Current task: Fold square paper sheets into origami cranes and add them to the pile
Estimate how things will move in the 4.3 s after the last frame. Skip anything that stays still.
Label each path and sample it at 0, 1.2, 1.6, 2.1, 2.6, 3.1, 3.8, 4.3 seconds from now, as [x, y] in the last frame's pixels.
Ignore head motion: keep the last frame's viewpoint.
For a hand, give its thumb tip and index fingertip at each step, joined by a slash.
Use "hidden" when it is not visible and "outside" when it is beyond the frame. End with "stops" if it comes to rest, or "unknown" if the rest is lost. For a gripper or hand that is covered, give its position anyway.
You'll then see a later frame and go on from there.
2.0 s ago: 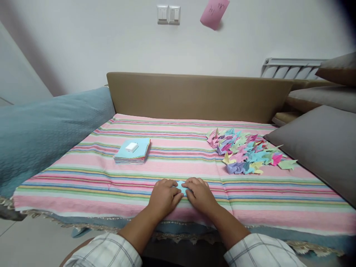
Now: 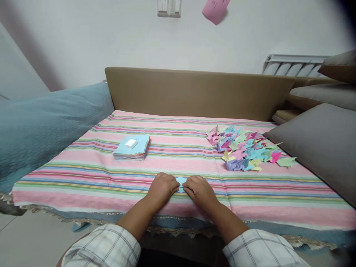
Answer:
right hand: [184, 188]/[182, 187] [186, 189]/[184, 189] [185, 189]/[185, 190] [184, 187]/[184, 188] [184, 188]/[182, 187] [187, 189]/[183, 189] [192, 191]/[187, 193] [190, 194]/[182, 192]

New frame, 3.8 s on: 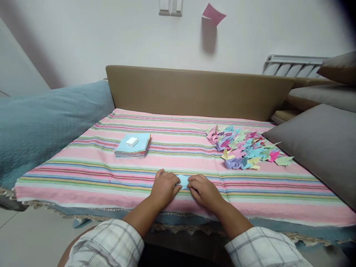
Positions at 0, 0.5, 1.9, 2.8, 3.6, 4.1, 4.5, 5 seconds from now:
left hand: [181, 186]/[180, 184] [181, 184]/[181, 185] [177, 184]/[183, 182] [173, 184]/[178, 187] [167, 187]/[174, 183] [176, 196]/[184, 188] [175, 198]/[183, 188] [178, 188]/[181, 187]
right hand: [191, 188]/[187, 190] [189, 191]/[182, 189] [190, 190]/[184, 186] [188, 188]/[183, 186] [189, 189]/[182, 187] [198, 184]/[195, 189] [196, 185]/[187, 181] [186, 188]/[181, 184]

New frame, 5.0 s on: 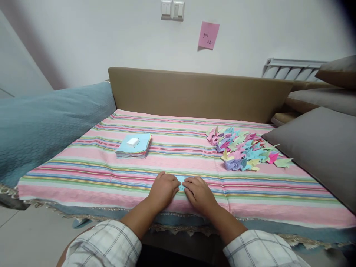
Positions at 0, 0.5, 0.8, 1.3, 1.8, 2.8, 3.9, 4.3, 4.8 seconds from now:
left hand: [178, 188]/[181, 187] [179, 185]/[178, 187] [180, 184]/[180, 184] [186, 172]/[184, 176] [185, 177]/[183, 178] [188, 189]/[180, 179] [175, 184]/[180, 185] [177, 187]/[178, 185] [173, 183]/[177, 188]
right hand: [186, 188]/[182, 184] [183, 191]/[181, 185] [187, 198]/[183, 182] [189, 176]/[188, 169] [187, 175]/[184, 176] [184, 178]/[185, 180] [187, 182]/[180, 183] [184, 186]/[181, 184] [188, 182]/[183, 185]

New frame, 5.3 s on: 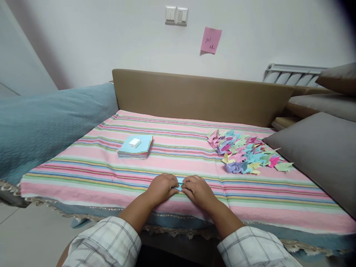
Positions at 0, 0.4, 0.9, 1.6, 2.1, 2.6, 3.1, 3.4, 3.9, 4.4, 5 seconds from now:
left hand: [178, 191]/[179, 189] [179, 188]/[176, 189] [178, 186]/[176, 189] [175, 185]/[175, 184] [175, 185]/[179, 185] [177, 186]/[179, 189] [175, 186]/[176, 186] [177, 179]/[174, 162] [182, 177]/[178, 177] [176, 181]/[179, 176] [178, 187]/[178, 187]
right hand: [182, 190]/[182, 189] [183, 187]/[183, 189] [182, 185]/[183, 189] [184, 185]/[184, 185] [186, 186]/[182, 185] [187, 188]/[181, 189] [180, 188]/[181, 185] [184, 180]/[182, 180] [183, 177]/[183, 179] [187, 181]/[187, 179] [182, 187]/[182, 185]

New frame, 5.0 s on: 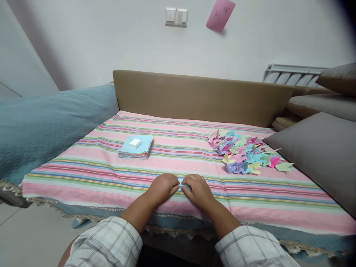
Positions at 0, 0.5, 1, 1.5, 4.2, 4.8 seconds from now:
right hand: [183, 187]/[182, 186] [183, 186]/[181, 189] [187, 186]/[182, 190] [182, 189]/[181, 191] [184, 190]/[182, 191] [174, 204]/[174, 183]

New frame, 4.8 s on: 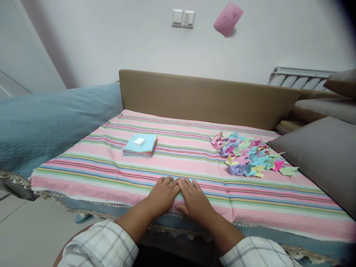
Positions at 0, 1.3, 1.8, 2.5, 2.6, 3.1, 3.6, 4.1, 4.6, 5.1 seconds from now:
light blue folded origami paper: hidden [178, 181] [182, 184] [181, 188] stops
left hand: [177, 194]/[182, 187] [165, 181]/[165, 180] [176, 196]/[183, 187] [181, 201]/[182, 190] [181, 201]/[181, 190] [181, 195]/[181, 190] [181, 190]/[181, 190] [180, 190]/[181, 191] [177, 192]/[182, 188] [179, 187]/[179, 187]
right hand: [177, 203]/[177, 182] [181, 200]/[184, 181] [185, 198]/[183, 187] [187, 193]/[180, 187] [187, 193]/[181, 186] [188, 193]/[181, 187] [188, 194]/[181, 186] [187, 194]/[182, 188] [187, 193]/[182, 188] [185, 188]/[184, 187]

